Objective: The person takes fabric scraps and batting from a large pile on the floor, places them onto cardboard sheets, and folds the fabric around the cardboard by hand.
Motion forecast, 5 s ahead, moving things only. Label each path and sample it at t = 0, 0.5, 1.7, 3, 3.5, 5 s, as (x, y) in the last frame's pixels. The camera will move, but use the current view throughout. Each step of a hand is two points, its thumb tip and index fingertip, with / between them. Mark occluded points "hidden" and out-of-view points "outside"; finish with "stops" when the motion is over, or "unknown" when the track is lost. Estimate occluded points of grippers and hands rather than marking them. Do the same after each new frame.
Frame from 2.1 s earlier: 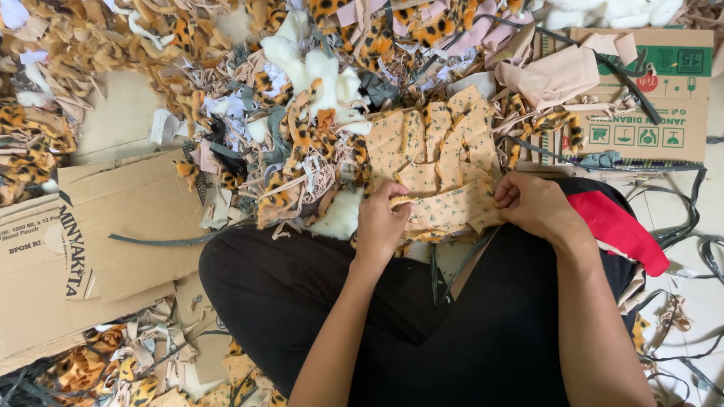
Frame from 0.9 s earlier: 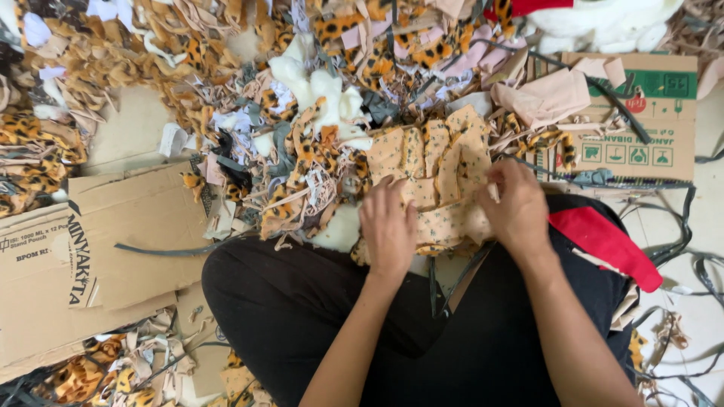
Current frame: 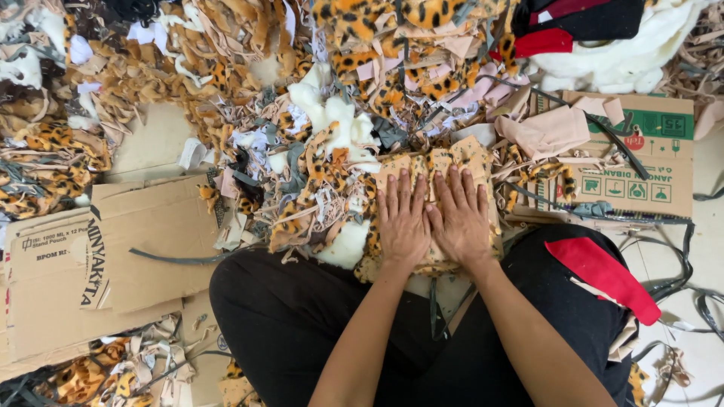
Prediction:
tan spotted fabric strip: (472, 245) (491, 244) stops
left hand: (427, 206)/(423, 175) (466, 199)/(465, 183) (471, 205)/(472, 183) (442, 162)/(444, 146) (453, 158)/(453, 153) (414, 167)/(413, 160)
right hand: (426, 207)/(437, 175) (494, 186)/(495, 180) (491, 190)/(492, 187) (491, 178)/(489, 170) (488, 182)/(491, 166) (496, 170)/(491, 162)

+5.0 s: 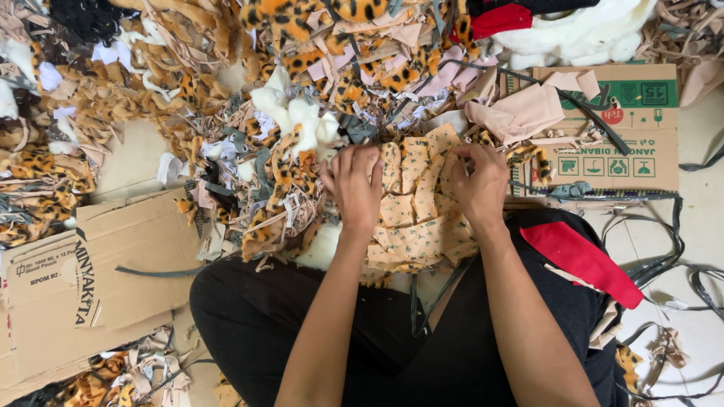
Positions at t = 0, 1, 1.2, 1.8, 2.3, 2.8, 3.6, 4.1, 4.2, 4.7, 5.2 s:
tan spotted fabric strip: (420, 241) (420, 241) (420, 241) (369, 270) (356, 275) (366, 269) (383, 262) (388, 260) (388, 259) stops
left hand: (379, 162)/(375, 155) (384, 201)/(376, 198) (382, 204)/(373, 196) (356, 230)/(353, 226) (354, 231)/(351, 227) (367, 254)/(357, 254) (366, 242)/(362, 238) (361, 240)/(362, 238) (361, 240)/(363, 237) (378, 243)/(379, 229) (397, 235)/(395, 219)
right hand: (461, 159)/(455, 150) (394, 197)/(396, 190) (396, 198)/(398, 186) (386, 225)/(386, 212) (374, 232)/(378, 226) (378, 236)/(376, 233) (390, 225)/(392, 218) (392, 223)/(392, 221) (390, 223)/(390, 221) (424, 198)/(418, 195) (448, 196)/(443, 187)

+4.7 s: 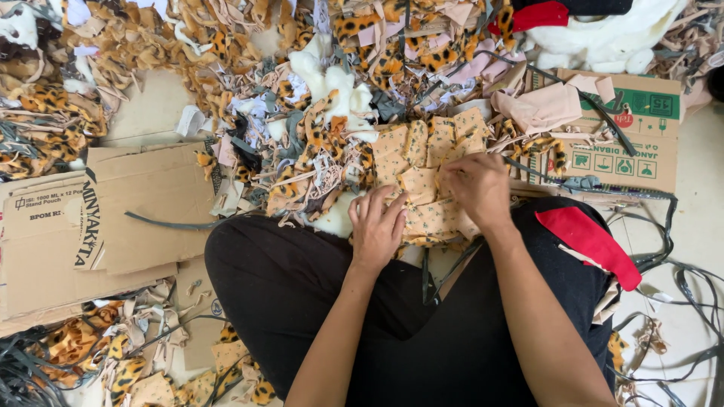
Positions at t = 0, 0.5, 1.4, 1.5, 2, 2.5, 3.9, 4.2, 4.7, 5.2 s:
bunch of thin beige fabric trimmings: (325, 176) (325, 176) (325, 176) (325, 176) (325, 176) hidden (289, 160) (298, 121) (421, 139) (440, 147)
leopard-print fabric piece: (286, 199) (286, 199) (286, 199) (286, 199) (286, 199) (286, 199) (280, 177) (265, 122) (389, 134) (399, 141)
left hand: (405, 209)/(407, 196) (423, 204)/(422, 189) (440, 179)/(431, 146) (438, 175)/(426, 141) (433, 177)/(422, 146) (364, 176)/(340, 128) (250, 167)/(252, 156) (257, 164)/(238, 159) (423, 150)/(430, 154) (408, 147)/(371, 128)
right hand: (449, 174)/(445, 170) (471, 175)/(469, 166) (442, 161)/(448, 136) (434, 165)/(440, 138) (427, 169)/(434, 142) (417, 165)/(428, 133) (299, 161)/(281, 134) (313, 126)/(307, 109) (422, 158)/(421, 115) (457, 135)/(462, 130)

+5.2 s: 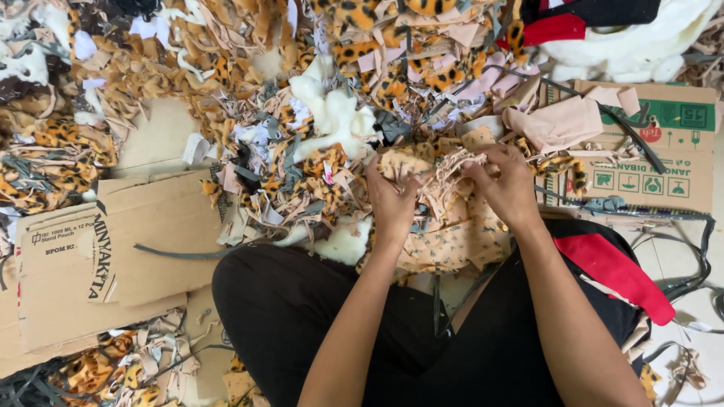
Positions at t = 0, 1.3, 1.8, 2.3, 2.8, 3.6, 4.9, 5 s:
bunch of thin beige fabric trimmings: (446, 179) (455, 174) (440, 183) (446, 178) (333, 203) stops
leopard-print fabric piece: (404, 166) (396, 165) (280, 224) (280, 224) (280, 224) hidden hidden hidden
bunch of beige and gray fabric scraps: hidden hidden hidden hidden (333, 194) (292, 207) (276, 169) (272, 165)
left hand: (412, 175)/(374, 154) (397, 184)/(379, 164) (341, 195)/(329, 172) (398, 195)/(397, 181) (318, 211)/(302, 176) (257, 194)/(247, 193) (246, 204)/(244, 197) (243, 202)/(240, 196)
right hand: (465, 161)/(469, 154) (507, 149)/(500, 135) (487, 153)/(496, 142) (488, 152)/(484, 138) (432, 162)/(420, 149) (313, 230)/(292, 197) (288, 165)/(276, 139) (273, 160)/(259, 138)

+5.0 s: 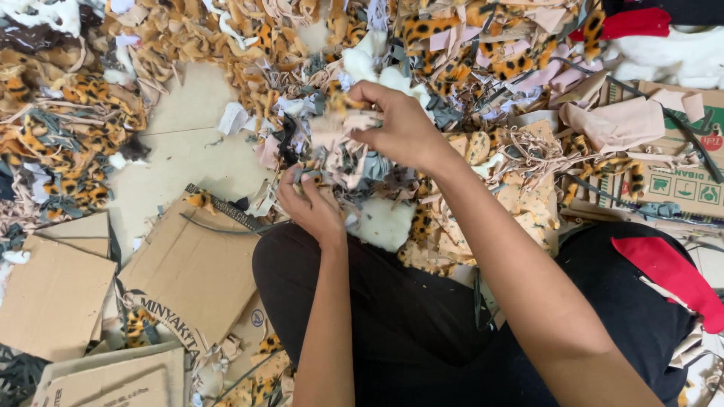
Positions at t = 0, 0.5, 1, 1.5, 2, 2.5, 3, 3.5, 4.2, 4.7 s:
bunch of beige and gray fabric scraps: (345, 138) (346, 137) (479, 65) (520, 199) (509, 195) (521, 177) (521, 167) (523, 170) (525, 167) (532, 165)
left hand: (301, 176)/(298, 170) (354, 176)/(344, 176) (331, 171)/(307, 167) (476, 183)/(473, 157) (469, 183)/(467, 179) (481, 174)/(471, 150) (470, 173)/(473, 148) (471, 163)/(467, 151) (477, 156)/(477, 145) (484, 168)/(493, 167)
right hand: (353, 132)/(343, 107) (353, 139)/(342, 116) (492, 52)/(499, 27) (534, 195)/(516, 170) (535, 187)/(530, 179) (533, 168)/(538, 145) (557, 148)/(561, 134) (573, 146)/(588, 143) (546, 163)/(529, 130) (535, 156)/(524, 152)

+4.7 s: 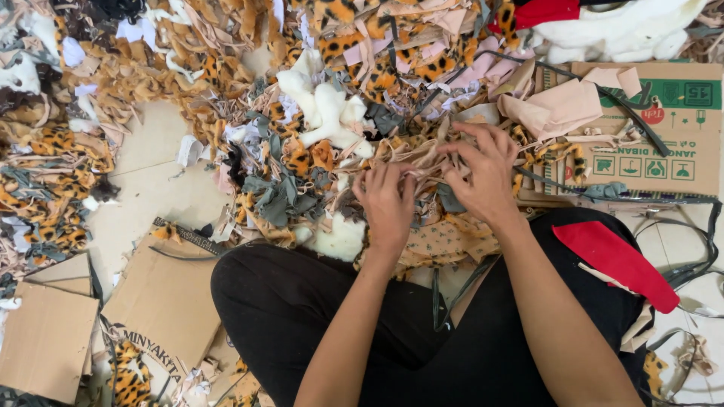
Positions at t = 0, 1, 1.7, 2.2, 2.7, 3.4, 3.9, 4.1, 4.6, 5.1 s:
bunch of beige and gray fabric scraps: (430, 172) (425, 186) stops
folded beige fabric strip: (428, 156) (419, 157) (426, 174) (426, 182) (430, 190) (377, 212) (395, 216) (396, 217) (409, 224) (423, 231)
left hand: (408, 174)/(413, 173) (413, 160)/(413, 141) (411, 176)/(422, 168) (440, 193)/(425, 173) (409, 196)/(407, 183) (381, 213)/(369, 206) (417, 221)/(396, 216) (420, 227)/(397, 222) (417, 231)/(396, 216) (421, 240)/(407, 226)
right hand: (450, 158)/(441, 154) (429, 184)/(442, 174) (443, 182)/(444, 184) (451, 185)/(449, 184) (473, 173)/(464, 175) (426, 217)/(415, 215) (410, 220)/(415, 220) (421, 215)/(417, 220) (452, 223)/(463, 205) (458, 226)/(448, 212)

